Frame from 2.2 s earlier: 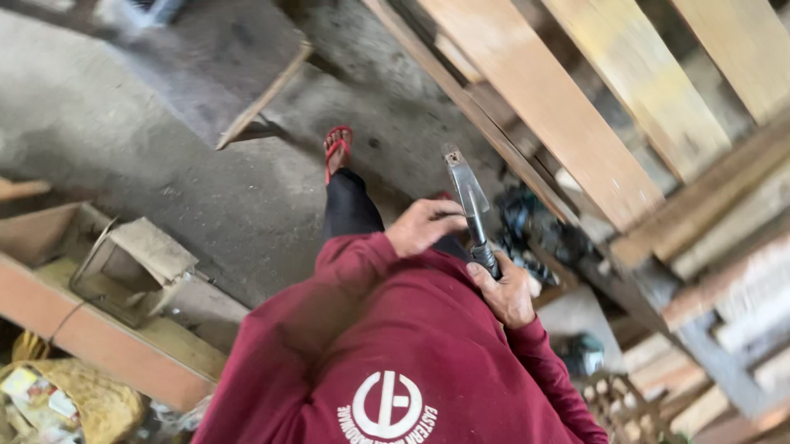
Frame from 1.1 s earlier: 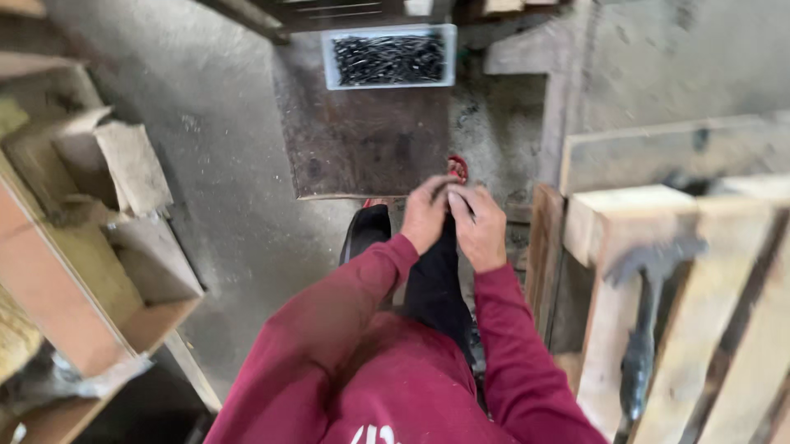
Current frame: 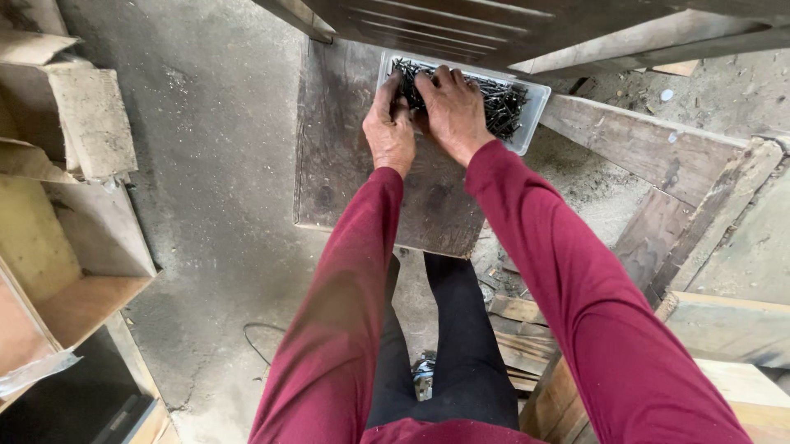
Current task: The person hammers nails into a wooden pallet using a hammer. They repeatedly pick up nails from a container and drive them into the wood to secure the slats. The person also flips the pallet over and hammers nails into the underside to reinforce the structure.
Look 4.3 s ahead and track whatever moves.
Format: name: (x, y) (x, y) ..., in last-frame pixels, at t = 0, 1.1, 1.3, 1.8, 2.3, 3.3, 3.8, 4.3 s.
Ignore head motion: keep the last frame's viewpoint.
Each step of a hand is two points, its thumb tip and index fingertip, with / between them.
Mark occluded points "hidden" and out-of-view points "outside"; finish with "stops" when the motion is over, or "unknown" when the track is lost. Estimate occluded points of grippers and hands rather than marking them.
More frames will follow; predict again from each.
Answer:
handful of dark nails: hidden (443, 97) (444, 91) (439, 110) (452, 122) (436, 129) (440, 144) (447, 129)
left hand: (399, 102)/(394, 73) (444, 81)/(443, 72) (428, 66)/(446, 75) (423, 74)/(438, 80) (443, 90)/(449, 103) (431, 97)/(445, 102) (423, 104)/(442, 121) (428, 88)/(445, 103)
right hand: (419, 116)/(422, 83) (461, 112)/(469, 101) (450, 123)/(445, 103) (485, 127)/(481, 117) (429, 195)/(427, 190) (479, 118)/(482, 116) (472, 118)/(479, 121) (481, 144)/(481, 134)

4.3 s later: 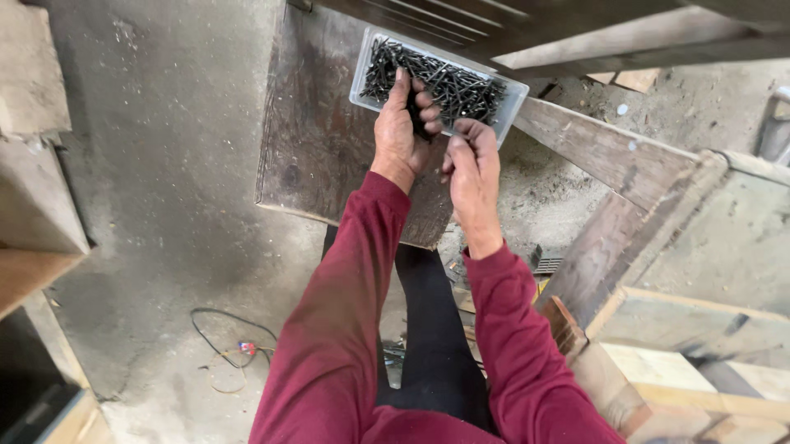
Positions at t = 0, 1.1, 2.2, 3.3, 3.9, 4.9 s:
claw hammer with black grip: hidden outside (664, 428) (589, 410) (755, 398) outside
handful of dark nails: (417, 116) (578, 395) (577, 427) (612, 372) outside (780, 275)
left hand: (397, 70)/(416, 87) (596, 391)/(580, 389) (596, 423)/(592, 419) (613, 376)/(607, 374) outside (788, 278)/outside
right hand: (455, 136)/(455, 125) outside (575, 385)/(586, 381) (531, 402)/(517, 391) (679, 383)/(669, 379) outside

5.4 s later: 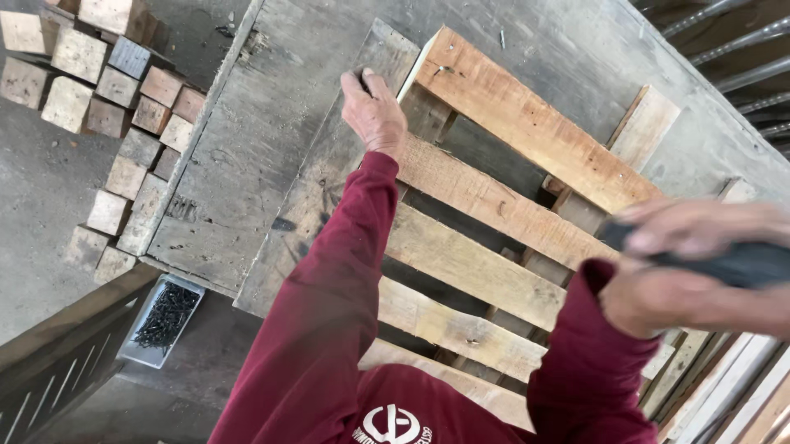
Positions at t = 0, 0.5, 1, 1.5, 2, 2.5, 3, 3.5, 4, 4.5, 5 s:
claw hammer with black grip: (728, 263) (737, 244) (554, 134) (499, 160) (481, 172) (496, 167) (646, 166) (744, 267) (780, 208) (585, 124) (501, 213)
handful of dark nails: (365, 84) (354, 81) (368, 88) (399, 102) (390, 110) (414, 68) (391, 78) (373, 83) (362, 75) (376, 87) (353, 137)
left hand: (366, 68)/(368, 71) (358, 70)/(371, 82) (357, 62)/(368, 47) (396, 60)/(396, 65) (393, 66)/(395, 70) (443, 59)/(434, 53) (415, 56)/(415, 62) (381, 69)/(371, 71) (369, 58)/(359, 54) (369, 51)/(365, 61) (374, 128)/(374, 127)
right hand: (723, 279)/(680, 219) (683, 252)/(667, 216) (520, 210)/(516, 205) (488, 218)/(486, 218) (475, 227)/(472, 230) (482, 223)/(475, 218) (545, 217)/(535, 199) (687, 239)/(638, 210) (706, 195)/(660, 163) (525, 203)/(517, 189) (463, 273)/(467, 259)

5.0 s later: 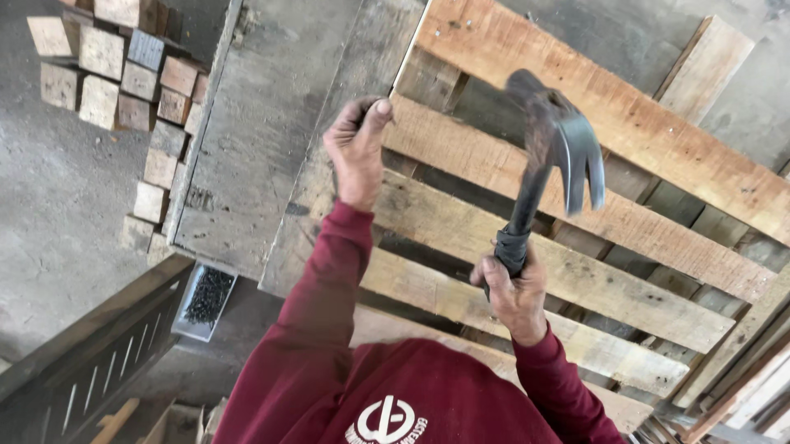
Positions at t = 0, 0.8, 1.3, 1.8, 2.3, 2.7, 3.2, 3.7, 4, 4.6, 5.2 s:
claw hammer with black grip: (531, 191) (465, 185) (462, 214) (432, 199) (451, 208) (487, 208) (487, 167) (485, 165) (584, 221) (466, 196) (462, 198)
handful of dark nails: (363, 115) (376, 132) (360, 131) (345, 130) (345, 148) (362, 148) (370, 130) (359, 137) (350, 143) (352, 137) (366, 138)
single steel nail: hidden hidden hidden hidden hidden hidden hidden hidden hidden (365, 109) (383, 118)
left hand: (385, 103)/(386, 101) (400, 117)/(394, 104) (383, 137)/(376, 102) (370, 127)/(362, 104) (366, 140)/(359, 127) (386, 139)/(380, 119) (390, 125)/(367, 122) (356, 127)/(360, 123) (341, 116)/(344, 116) (351, 108)/(367, 109) (389, 121)/(386, 110)
right hand: (487, 257)/(492, 241) (469, 240)/(469, 242) (463, 267)/(458, 263) (440, 257)/(447, 253) (454, 265)/(454, 261) (492, 268)/(491, 254) (507, 227)/(494, 218) (500, 229)/(488, 230) (499, 247)/(497, 229) (463, 248)/(466, 247) (461, 260)/(460, 257)

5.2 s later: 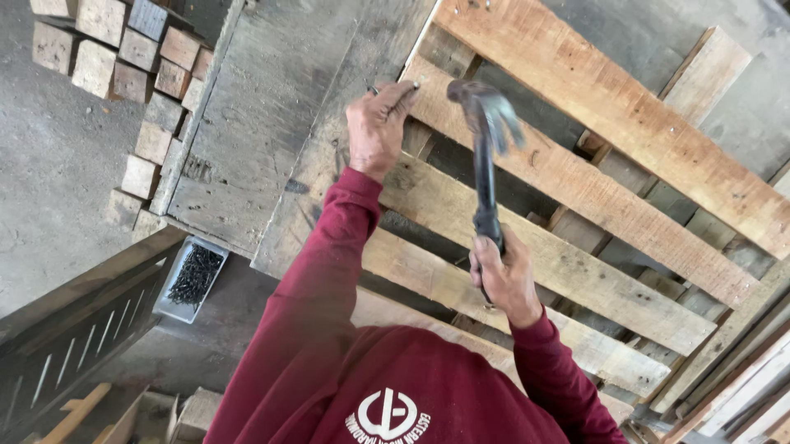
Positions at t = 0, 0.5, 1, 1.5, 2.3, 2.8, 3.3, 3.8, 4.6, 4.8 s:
claw hammer with black grip: (484, 179) (604, 188) (681, 253) (571, 170) (466, 212) (459, 210) (460, 218) (454, 191) (438, 210) (440, 216)
handful of dark nails: (389, 111) (389, 104) (361, 101) (359, 117) (376, 143) (382, 154) (378, 131) (386, 137) (353, 158) (344, 157)
single steel nail: (411, 89) (429, 106) (429, 106) hidden hidden hidden hidden hidden hidden hidden
single steel nail: hidden hidden hidden hidden hidden hidden (392, 117) (400, 124) (417, 135) (417, 135)
left hand: (415, 94)/(412, 82) (396, 91)/(395, 74) (369, 85)/(364, 90) (347, 90)/(357, 87) (361, 108)/(370, 105) (377, 123)/(378, 128) (402, 116)/(398, 106) (410, 126)/(406, 114) (379, 159)/(370, 131) (366, 153)/(356, 140)
right hand: (481, 242)/(476, 240) (553, 269)/(536, 243) (638, 302)/(599, 262) (526, 253)/(520, 235) (463, 256)/(459, 263) (454, 252)/(457, 254) (458, 259)/(455, 256) (455, 241)/(457, 245) (443, 260)/(448, 262) (441, 265)/(444, 262)

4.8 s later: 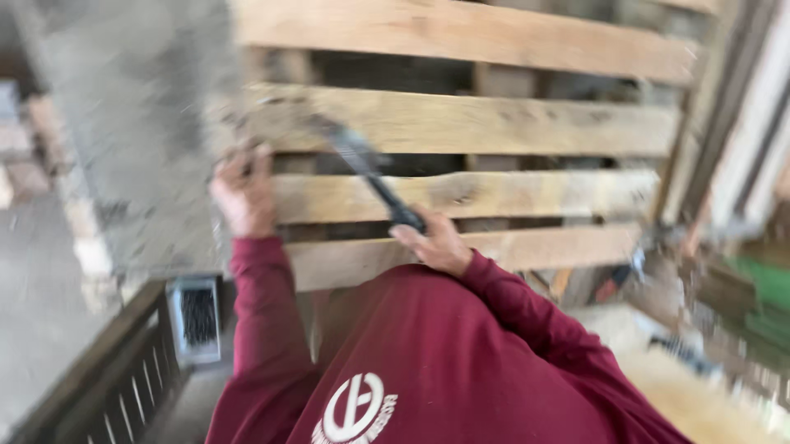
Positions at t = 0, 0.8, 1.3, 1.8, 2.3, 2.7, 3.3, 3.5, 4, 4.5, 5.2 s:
claw hammer with black grip: (373, 181) (611, 248) (590, 169) (640, 200) (433, 149) (389, 175) (412, 165) (393, 167) (409, 154) (407, 168) (425, 164)
handful of dark nails: (247, 166) (274, 156) (268, 165) (267, 164) (258, 169) (241, 177) (278, 157) (282, 151) (247, 151) (254, 154) hidden
single steel nail: hidden hidden hidden hidden (229, 157) (218, 170) (276, 141) (294, 142) (294, 142) hidden hidden
left hand: (267, 152)/(252, 143) (288, 143)/(272, 124) (269, 147)/(262, 150) (247, 146)/(249, 138) (220, 148)/(233, 143) (219, 147)/(238, 137) (292, 132)/(285, 121) (287, 133)/(277, 111) (236, 127)/(232, 115) (244, 132)/(205, 116) (212, 153)/(227, 154)
right hand: (395, 229)/(400, 224) (550, 267)/(507, 214) (531, 205)/(509, 171) (585, 230)/(536, 169) (427, 222)/(427, 204) (409, 231)/(414, 221) (411, 230)/(412, 216) (423, 216)/(420, 211) (439, 193)/(432, 199) (432, 209)/(431, 217) (436, 240)/(431, 226)

